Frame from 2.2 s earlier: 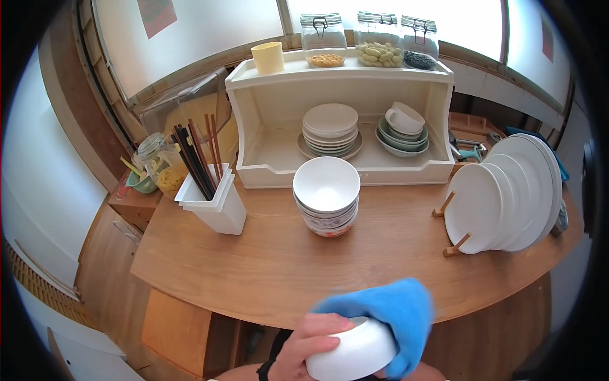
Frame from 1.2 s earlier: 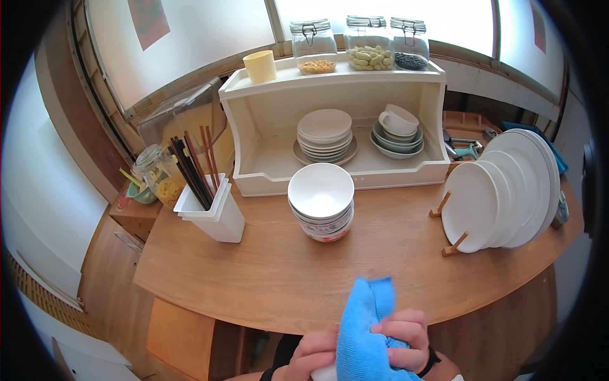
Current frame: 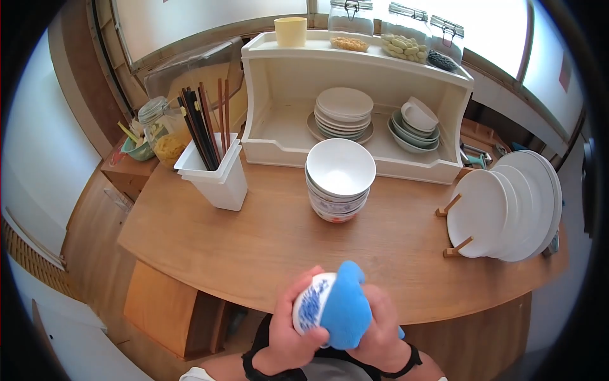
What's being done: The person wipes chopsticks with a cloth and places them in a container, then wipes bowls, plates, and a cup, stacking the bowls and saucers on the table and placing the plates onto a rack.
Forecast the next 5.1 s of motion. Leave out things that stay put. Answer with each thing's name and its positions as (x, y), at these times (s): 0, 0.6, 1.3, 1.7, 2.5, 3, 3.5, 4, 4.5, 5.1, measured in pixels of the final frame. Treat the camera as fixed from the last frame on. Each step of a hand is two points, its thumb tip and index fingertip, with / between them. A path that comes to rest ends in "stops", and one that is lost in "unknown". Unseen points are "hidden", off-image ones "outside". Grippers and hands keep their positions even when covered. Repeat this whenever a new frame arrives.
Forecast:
blue cloth: (346, 307) (387, 333) (384, 329) (380, 331) (385, 331) (392, 325) (404, 287) (397, 317) (354, 305) (378, 299)
small white bowl with blue pattern: (316, 305) (292, 267) (263, 234) stops
white bowl with gray flower drawing: (341, 169) (341, 169) (341, 169) (341, 169) (343, 167) (353, 166) (370, 316) (351, 338) (382, 350) (372, 351)
left hand: (322, 330)/(307, 274) (254, 253)/(282, 234) (244, 224)/(249, 207) (239, 232)/(247, 217) (329, 165)/(305, 159) (323, 155)/(318, 144) (387, 339)/(393, 304) (368, 361)/(387, 307) outside/(375, 370) (358, 380)/(350, 364)
right hand: (334, 323)/(345, 296) (384, 347)/(368, 330) (380, 350)/(380, 318) (374, 352)/(374, 322) (383, 351)/(379, 340) (385, 351)/(380, 333) (385, 310)/(391, 286) (379, 319)/(383, 304) (345, 329)/(340, 309) (353, 328)/(340, 302)

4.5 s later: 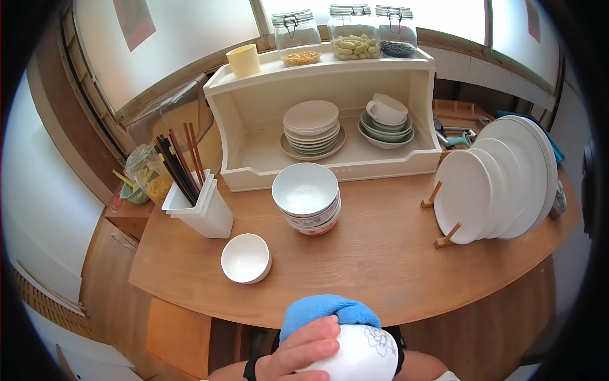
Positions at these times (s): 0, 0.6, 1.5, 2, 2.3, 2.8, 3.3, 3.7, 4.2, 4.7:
blue cloth: (330, 312) (345, 305) (398, 316) (342, 297) (363, 299) (355, 294) (359, 290) (362, 297) (357, 297) (355, 295)
white bowl with gray flower drawing: (357, 354) (344, 356) (350, 354) (352, 348) (361, 351) (363, 344) (373, 341) (377, 347) (375, 347) (371, 346)
left hand: outside/(327, 374) outside/(311, 368) outside/(331, 372) (336, 361)/(319, 331) (346, 378)/(353, 370) (356, 363)/(361, 360) (358, 366)/(369, 367) (368, 368)/(381, 370) (364, 368)/(378, 368) (359, 369)/(367, 372)
right hand: (323, 336)/(317, 317) (321, 335)/(308, 311) (344, 319)/(344, 285) (339, 355)/(316, 334) (370, 306)/(340, 309) (368, 295)/(345, 300) (365, 300)/(346, 309) (369, 305)/(354, 313) (362, 309)/(345, 318) (344, 319)/(328, 327)

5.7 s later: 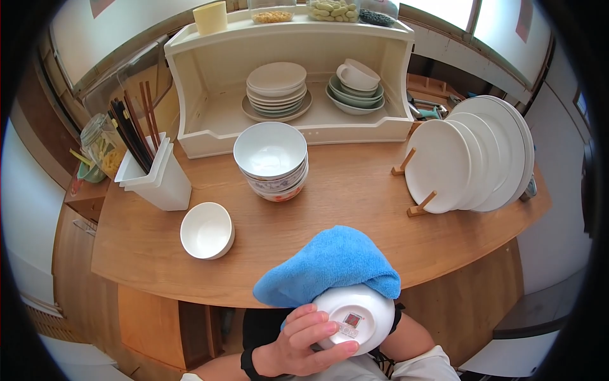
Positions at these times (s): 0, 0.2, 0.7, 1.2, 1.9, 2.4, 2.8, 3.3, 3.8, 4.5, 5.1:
blue cloth: (332, 263) (332, 263) (332, 262) (332, 261) (333, 261) (332, 259) (328, 256) (339, 255) (361, 281) (315, 272) (322, 262)
white bowl with gray flower drawing: (353, 319) (353, 319) (353, 318) (354, 316) (351, 315) (351, 314) (349, 313) (322, 314) (305, 327) (328, 329) (306, 296)
left hand: (342, 342)/(356, 350) (343, 343)/(356, 350) (350, 343)/(361, 347) (348, 343)/(362, 351) (348, 342)/(362, 349) (347, 340)/(361, 346) (340, 338)/(346, 336) (331, 339)/(342, 346) (314, 347)/(278, 311) (308, 357)/(290, 322) (306, 331)/(271, 287)
right hand: (324, 293)/(306, 297) (324, 291)/(305, 296) (331, 291)/(309, 298) (325, 287)/(308, 296) (344, 265)/(314, 272) (349, 269)/(318, 275) (327, 305)/(310, 267) (291, 287)/(282, 240) (302, 286)/(304, 231) (307, 293)/(301, 254) (305, 298)/(302, 273)

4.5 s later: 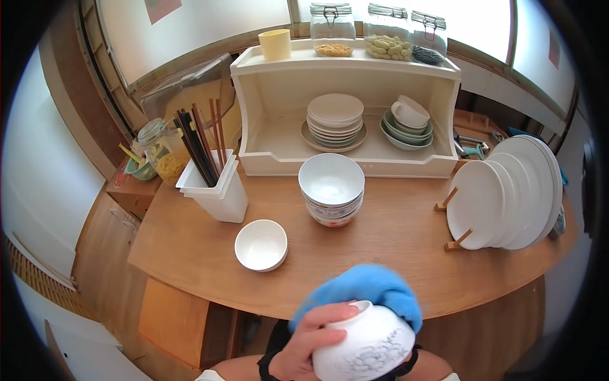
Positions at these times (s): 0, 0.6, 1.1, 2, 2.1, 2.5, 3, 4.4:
blue cloth: (364, 291) (366, 284) (366, 297) (378, 338) (384, 341) (372, 349) (395, 308) (402, 311)
white bowl with gray flower drawing: (364, 343) (346, 313) (328, 299) (348, 317) (354, 315) (315, 315) (246, 241) (259, 239)
left hand: (346, 362)/(340, 329) (345, 342)/(325, 299) (304, 323)/(300, 270) (347, 365)/(335, 301) (345, 356)/(329, 293) (302, 341)/(305, 285) (219, 232)/(230, 227) (312, 176)/(293, 157)
right hand: (354, 308)/(354, 274) (346, 315)/(347, 293) (337, 313)/(341, 283) (343, 368)/(334, 321) (332, 372)/(324, 320) (358, 373)/(337, 342) (392, 326)/(398, 301) (395, 336)/(396, 314)

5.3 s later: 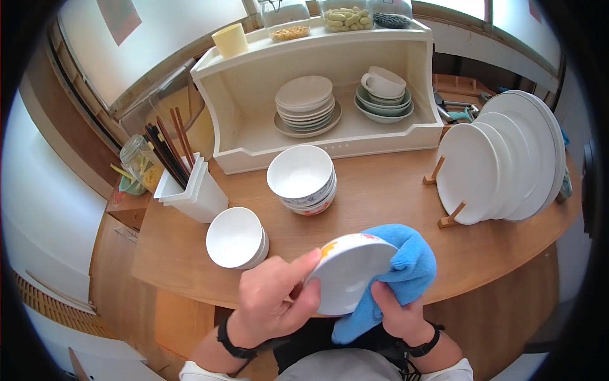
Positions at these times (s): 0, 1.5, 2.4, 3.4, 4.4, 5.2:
blue cloth: (400, 269) (350, 343) (371, 275) (373, 277) (349, 255) (369, 276)
white bowl with yellow and red pattern: (350, 271) (326, 312) (348, 334) (342, 327) (341, 308) (326, 316)
left hand: (312, 287)/(310, 250) (318, 365)/(324, 279) (353, 364)/(347, 316) (341, 348)/(326, 330) (351, 344)/(328, 315) (328, 332)/(290, 303)
right hand: (373, 287)/(376, 253) (353, 355)/(327, 304) (344, 313)/(339, 281) (334, 313)/(335, 293) (340, 285)/(335, 261) (332, 291)/(333, 265)

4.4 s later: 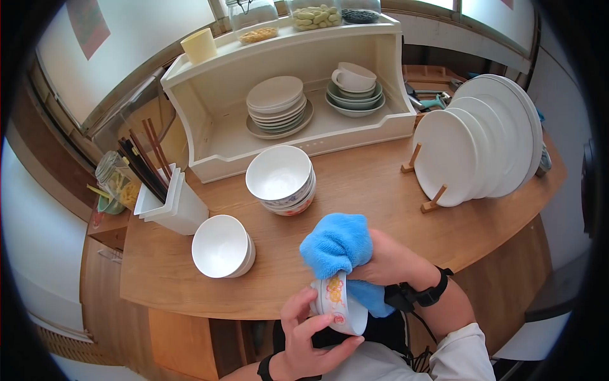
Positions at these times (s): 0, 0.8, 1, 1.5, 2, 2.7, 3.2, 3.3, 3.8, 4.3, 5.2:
blue cloth: (339, 250) (362, 268) (350, 256) (352, 263) (340, 263) (351, 267) (340, 272) (350, 265) (344, 269) (353, 294) (366, 284)
white bowl with yellow and red pattern: (338, 303) (322, 314) (319, 302) (332, 319) (331, 310) (329, 320) (328, 322) (331, 318) (325, 321) (280, 310) (202, 241)
left hand: (355, 337)/(328, 311) (329, 328)/(289, 305) (331, 324)/(290, 280) (337, 341)/(296, 311) (332, 328)/(289, 304) (334, 339)/(288, 306) (340, 344)/(280, 312) (340, 342)/(284, 310) (331, 338)/(290, 320) (255, 313)/(240, 286) (183, 244)/(192, 239)
right hand: (334, 280)/(326, 257) (326, 287)/(324, 261) (327, 283)/(329, 259) (310, 304)/(304, 281) (338, 295)/(321, 282) (331, 298)/(331, 277) (325, 321)/(319, 299) (332, 308)/(331, 287) (327, 311)/(326, 288) (338, 331)/(336, 292) (354, 312)/(356, 277)

